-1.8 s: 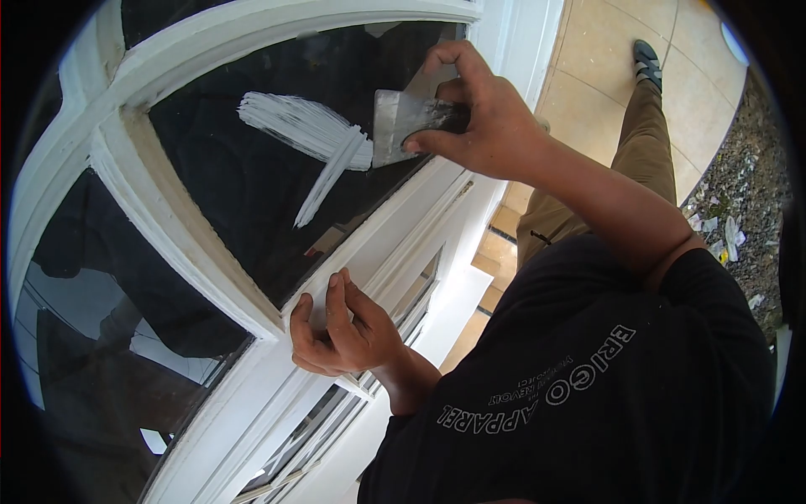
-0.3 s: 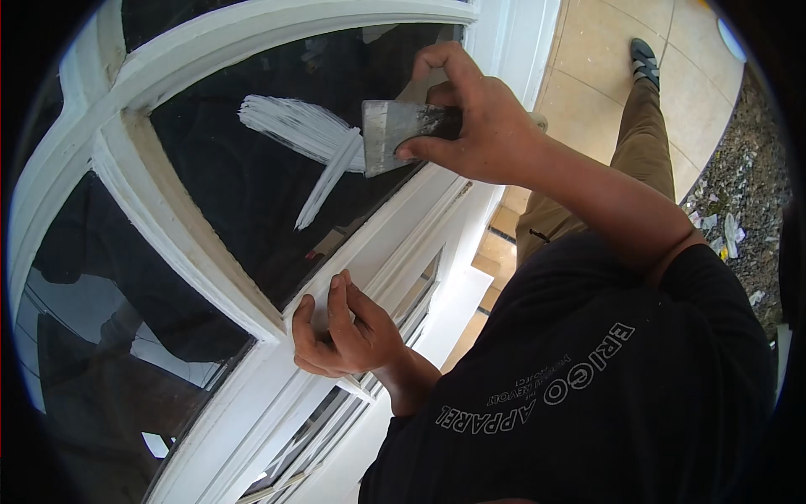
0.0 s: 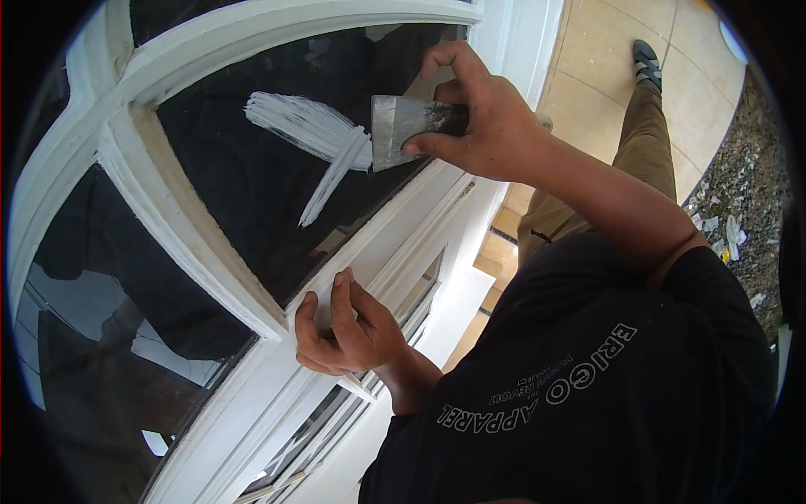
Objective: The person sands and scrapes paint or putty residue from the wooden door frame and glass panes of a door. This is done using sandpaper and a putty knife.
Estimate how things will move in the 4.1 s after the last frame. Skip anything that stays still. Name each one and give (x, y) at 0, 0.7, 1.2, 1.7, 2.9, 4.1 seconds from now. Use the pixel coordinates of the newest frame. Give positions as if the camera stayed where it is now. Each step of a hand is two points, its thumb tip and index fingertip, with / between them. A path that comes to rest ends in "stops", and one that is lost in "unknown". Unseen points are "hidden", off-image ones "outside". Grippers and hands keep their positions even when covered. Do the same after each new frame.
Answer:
metal putty knife with wooden handle: (421, 125) (416, 127) (421, 115) (420, 116) (458, 155) (447, 213)
left hand: (345, 268)/(336, 277) (344, 265)/(336, 276) (345, 265)/(338, 276) (344, 268)/(339, 277) (334, 274)/(339, 276) (340, 293)/(343, 291)
right hand: (412, 151)/(423, 76) (409, 149)/(423, 74) (416, 136)/(431, 64) (411, 142)/(423, 69) (456, 184)/(432, 106) (460, 229)/(388, 155)

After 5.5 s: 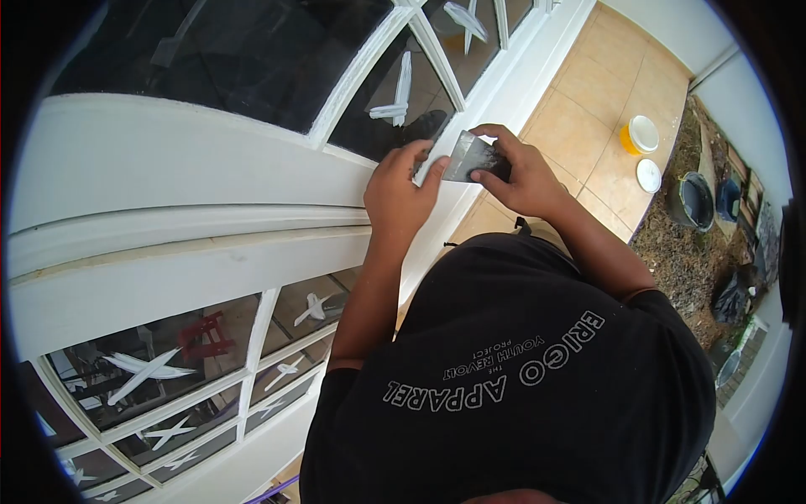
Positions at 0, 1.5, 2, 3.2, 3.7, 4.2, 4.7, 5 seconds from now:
metal putty knife with wooden handle: (480, 159) (479, 217) (474, 186) (459, 158) (466, 152) (483, 113) (489, 168) (490, 171)
piece of reddish-brown sandpaper with grey backing: (419, 165) hidden hidden (437, 182) (446, 176) (450, 177) (430, 155) (450, 170)
left hand: (438, 161)/(426, 145) (442, 182)/(458, 192) (426, 183)/(429, 184) (424, 191)/(401, 142) (439, 176)/(450, 168) (432, 178)/(441, 166) (442, 178)/(440, 148) (445, 192)/(455, 169)
right hand: (479, 174)/(477, 135) (475, 201)/(481, 233) (472, 167)/(473, 204) (449, 196)/(446, 143) (451, 176)/(443, 127) (465, 137)/(467, 84) (467, 139)/(455, 156) (477, 130)/(467, 159)

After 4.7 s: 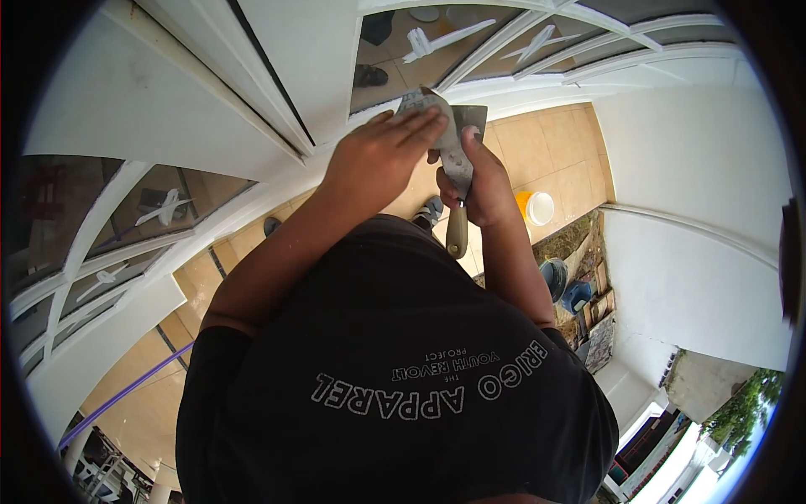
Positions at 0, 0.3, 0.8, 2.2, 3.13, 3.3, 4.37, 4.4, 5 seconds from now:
metal putty knife with wooden handle: (461, 166) (453, 167) (424, 109) (405, 90) (418, 89) stops
piece of reddish-brown sandpaper with grey backing: (426, 116) (430, 142) (359, 137) (367, 120) stops
left hand: (417, 145)/(442, 117) (406, 159)/(436, 146) (373, 135)/(351, 141) (368, 101)/(377, 96) stops
right hand: (467, 130)/(433, 131) (478, 128)/(436, 141) (417, 110)/(425, 107) (395, 86)/(407, 83) (405, 84)/(418, 84) (405, 84)/(419, 82) (409, 81)/(424, 76) stops

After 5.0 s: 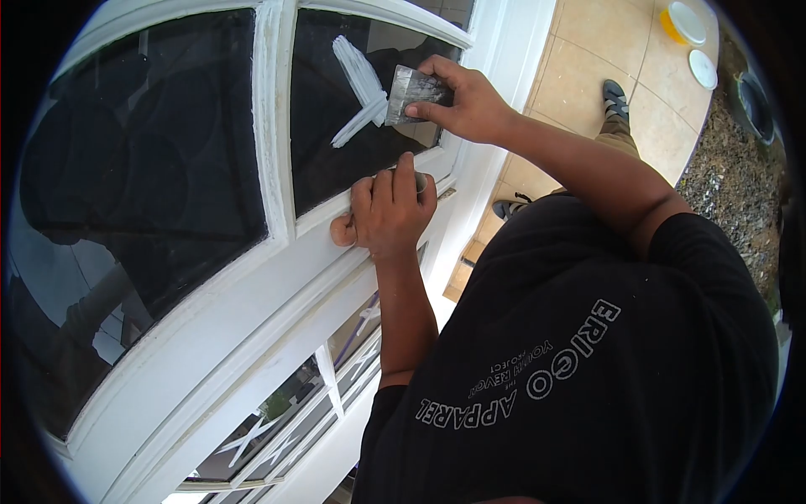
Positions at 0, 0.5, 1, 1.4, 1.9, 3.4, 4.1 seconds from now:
metal putty knife with wooden handle: (422, 96) (427, 87) (424, 91) (418, 101) (427, 111) (420, 116) (418, 113)
right hand: (410, 113)/(419, 80) (412, 104)/(422, 76) (407, 112)/(418, 75) (406, 120)/(416, 86) (406, 110)/(423, 104) (399, 123)/(415, 108) (400, 124)/(416, 108)

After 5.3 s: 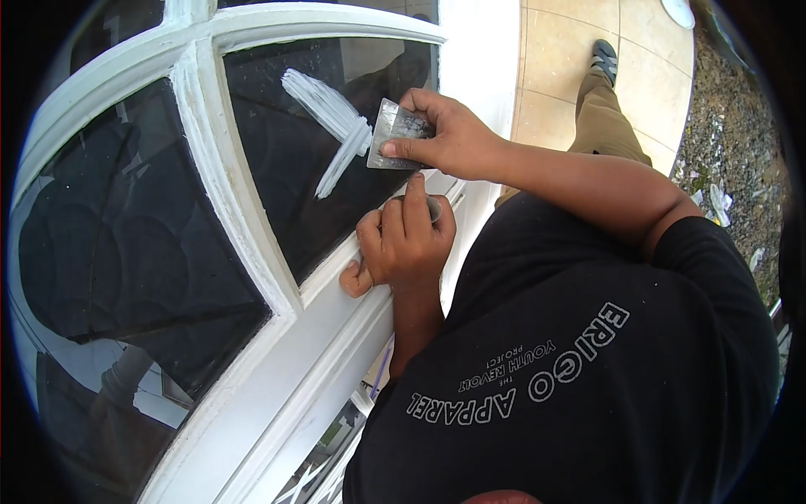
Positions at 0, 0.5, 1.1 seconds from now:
metal putty knife with wooden handle: (403, 135) (399, 135) (408, 119)
right hand: (382, 155)/(396, 130) (380, 157)/(395, 127) (386, 134)/(400, 106)

